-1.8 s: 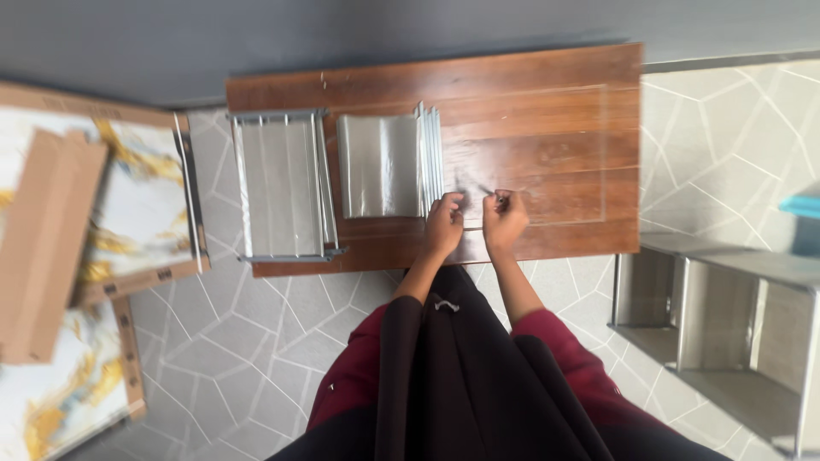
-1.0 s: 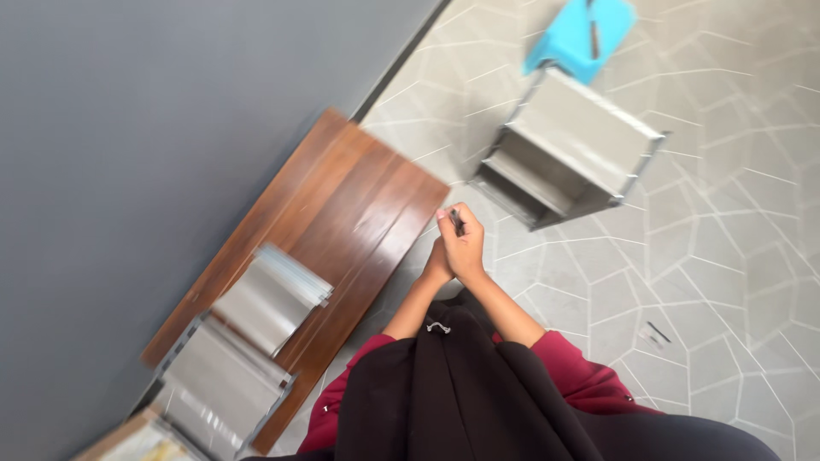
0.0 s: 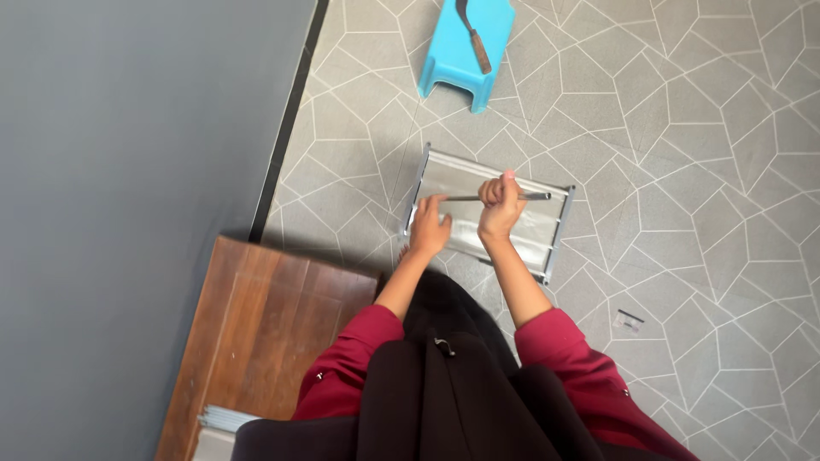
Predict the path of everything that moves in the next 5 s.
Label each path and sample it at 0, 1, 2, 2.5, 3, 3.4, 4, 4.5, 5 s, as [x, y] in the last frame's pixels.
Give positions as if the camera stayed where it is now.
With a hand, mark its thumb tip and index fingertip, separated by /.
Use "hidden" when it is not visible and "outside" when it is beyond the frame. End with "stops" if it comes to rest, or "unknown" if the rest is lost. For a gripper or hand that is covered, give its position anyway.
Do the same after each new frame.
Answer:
gray metal rod: [497, 197] [452, 127] [434, 115] [437, 124] stops
left hand: [448, 215]/[443, 194] [429, 211]/[426, 163] [426, 207]/[429, 162] [427, 208]/[428, 160] [427, 214]/[425, 169] [434, 202]/[426, 166] [443, 192]/[439, 182] [356, 359]/[350, 350] outside
right hand: [513, 169]/[505, 199] [445, 102]/[448, 129] [436, 93]/[432, 111] [424, 107]/[442, 124] [417, 102]/[432, 128] [411, 105]/[433, 119] [452, 178]/[447, 183] [351, 325]/[349, 333] outside

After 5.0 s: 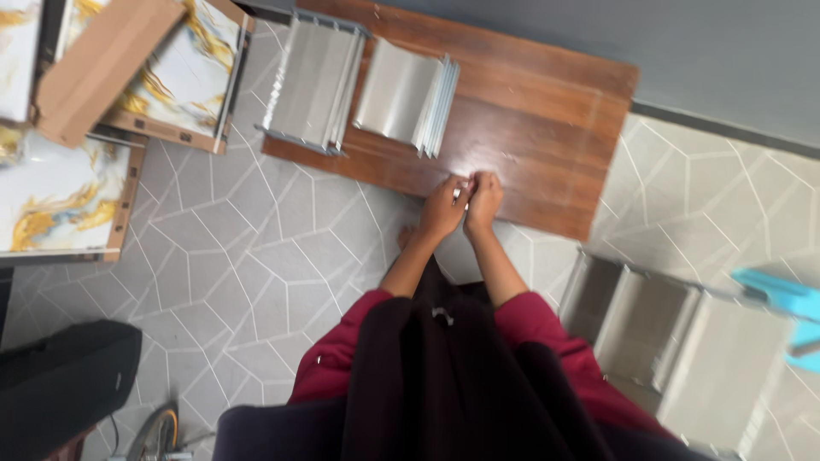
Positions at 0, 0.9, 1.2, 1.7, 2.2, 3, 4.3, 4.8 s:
gray metal rod: hidden [451, 108] [460, 116] [528, 162] [700, 359] [791, 323] [815, 310] outside
left hand: [468, 188]/[467, 180] [429, 156]/[429, 150] [431, 159]/[432, 152] [494, 177]/[496, 170] [660, 336]/[665, 334] [663, 288]/[679, 276] [696, 287]/[679, 283] [687, 286]/[671, 280]
right hand: [483, 170]/[474, 176] [436, 158]/[447, 158] [438, 157]/[448, 166] [527, 161]/[529, 178] [735, 377]/[699, 368] outside/[792, 350] outside/[802, 308] outside/[815, 328]

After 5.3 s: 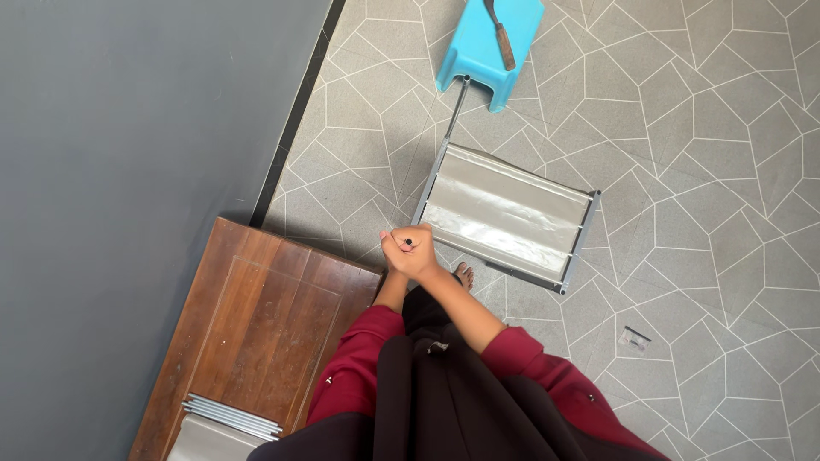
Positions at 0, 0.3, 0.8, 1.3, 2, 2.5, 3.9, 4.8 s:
gray metal rod: hidden hidden hidden hidden hidden hidden [204, 430] outside
left hand: [406, 225]/[420, 231] [416, 229]/[421, 235] [419, 228]/[420, 240] [410, 241]/[407, 236] [359, 363]/[372, 355] outside outside [389, 444]/[387, 429]
right hand: [386, 232]/[412, 249] [390, 236]/[414, 245] [388, 236]/[420, 247] [423, 241]/[419, 225] [368, 356]/[369, 361] outside [223, 431]/[222, 424] outside

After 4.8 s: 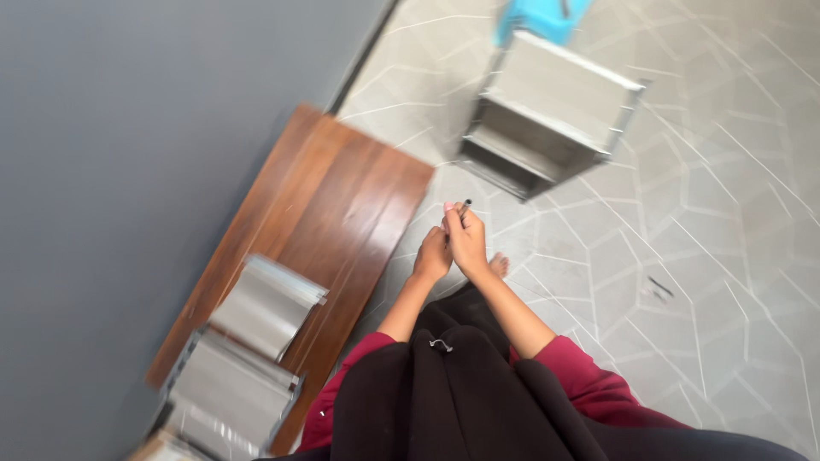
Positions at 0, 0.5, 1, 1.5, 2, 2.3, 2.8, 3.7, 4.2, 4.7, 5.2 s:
gray metal rod: [461, 211] [637, 160] [689, 103] [694, 78] [696, 77] [671, 65] [682, 57] stops
left hand: [452, 236]/[449, 231] [610, 172]/[607, 168] [648, 117]/[647, 92] [631, 118]/[636, 97] [621, 125]/[624, 109] [626, 126]/[628, 109] [615, 125]/[626, 108] [608, 122]/[625, 110] [611, 131]/[622, 115] [630, 112]/[627, 100] [627, 94]/[632, 83]
right hand: [448, 205]/[447, 224] [651, 132]/[648, 147] [722, 67]/[715, 73] [726, 40]/[718, 46] [727, 39]/[722, 44] [701, 29]/[700, 27] [727, 11]/[714, 35] [712, 17]/[712, 33] [708, 16]/[701, 34] [702, 19]/[707, 23] [649, 65]/[643, 67]

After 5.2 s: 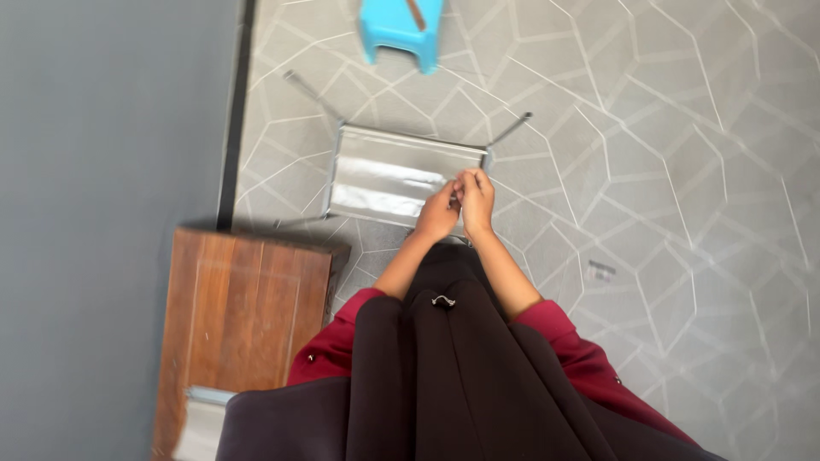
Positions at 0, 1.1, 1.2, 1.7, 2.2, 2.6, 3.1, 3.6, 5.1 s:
gray metal rod: hidden hidden hidden hidden [238, 379] [220, 405] outside [296, 445] [509, 250]
left hand: [456, 202]/[458, 186] [293, 457]/[282, 450] outside [266, 434]/[258, 432] [268, 422]/[262, 420] [246, 448]/[238, 445] outside/[217, 456] [329, 392]/[330, 382] [461, 261]/[470, 229]
right hand: [464, 175]/[458, 179] [276, 443]/[282, 448] [271, 450]/[277, 454] [265, 402]/[272, 393] [277, 390]/[279, 377] [240, 404]/[246, 396] outside [284, 448]/[287, 442] [525, 243]/[515, 252]

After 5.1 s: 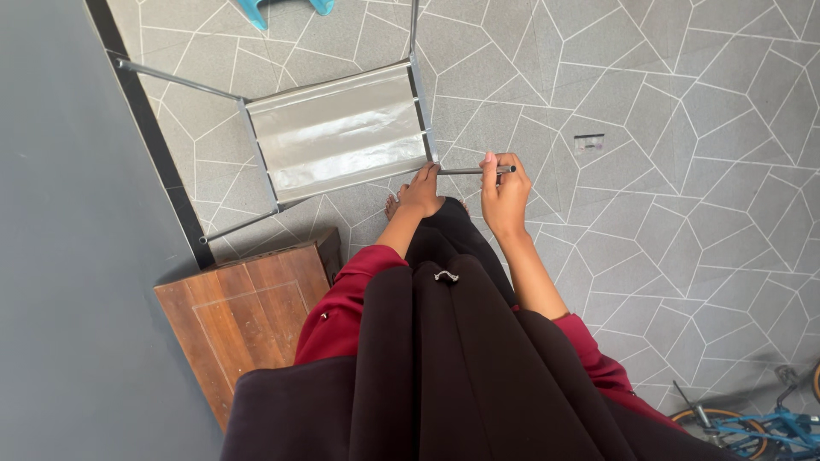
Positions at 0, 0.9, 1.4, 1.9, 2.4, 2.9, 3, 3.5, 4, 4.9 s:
gray metal rod: [474, 170] [451, 181] [452, 164] [452, 171] [448, 180] [454, 168] [448, 170] [447, 167] [449, 177] [442, 179]
left hand: [441, 202]/[436, 165] [439, 202]/[436, 166] [435, 201]/[435, 164] [432, 205]/[435, 168] [432, 201]/[436, 166] [432, 204]/[435, 164] [437, 200]/[435, 165] [433, 206]/[434, 167] [433, 206]/[435, 165] [434, 173]/[430, 155]
right hand: [488, 155]/[483, 170] [452, 179]/[460, 188] [450, 157]/[452, 166] [460, 164]/[467, 182] [440, 180]/[456, 202] [442, 174]/[451, 176] [439, 175]/[449, 182] [438, 173]/[464, 178] [442, 184]/[458, 199] [460, 158]/[456, 170]

